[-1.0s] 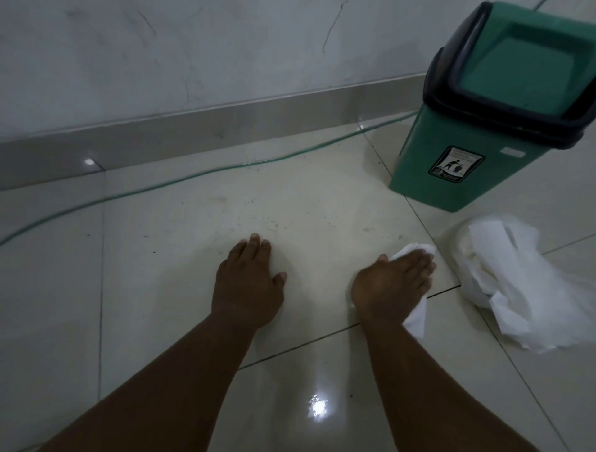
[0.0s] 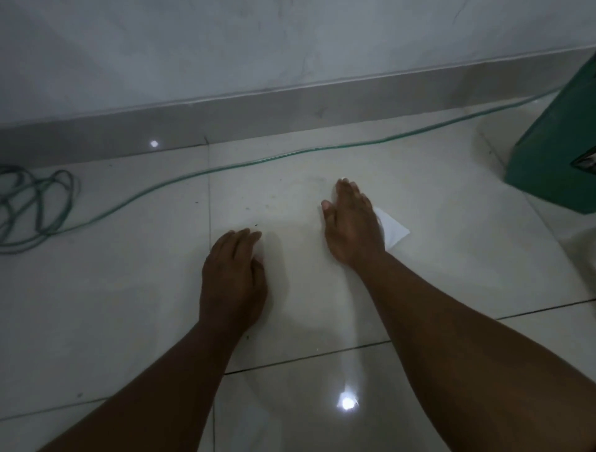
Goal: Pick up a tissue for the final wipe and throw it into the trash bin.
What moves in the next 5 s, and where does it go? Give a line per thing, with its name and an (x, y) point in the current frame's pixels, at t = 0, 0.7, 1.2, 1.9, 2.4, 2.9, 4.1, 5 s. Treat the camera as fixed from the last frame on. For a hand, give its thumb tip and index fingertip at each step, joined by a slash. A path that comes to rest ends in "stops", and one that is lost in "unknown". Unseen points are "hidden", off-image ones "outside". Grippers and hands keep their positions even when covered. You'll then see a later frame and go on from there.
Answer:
white tissue: (382, 227) (273, 289) (249, 289) (217, 430) outside outside outside (308, 374)
left hand: (253, 262)/(252, 236) (287, 260)/(283, 221) (249, 282)/(238, 246) (222, 429)/(193, 385) outside outside outside (192, 428)/(168, 380)
right hand: (329, 201)/(344, 181) (305, 219)/(289, 206) (320, 261)/(302, 246) (344, 428)/(325, 405) outside outside outside (240, 399)/(297, 335)

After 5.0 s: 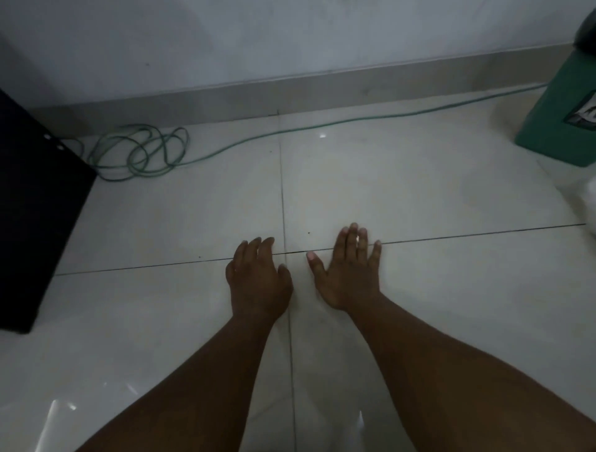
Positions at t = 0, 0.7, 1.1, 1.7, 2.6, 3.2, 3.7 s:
white tissue: (358, 246) (290, 229) (330, 217) (401, 196) outside hidden hidden
left hand: (282, 266)/(267, 239) (272, 258)/(253, 224) (306, 260)/(306, 248) (401, 180)/(398, 173) outside outside outside
right hand: (313, 252)/(350, 227) (261, 243)/(282, 216) (288, 231)/(305, 214) (446, 157)/(435, 163) outside outside outside

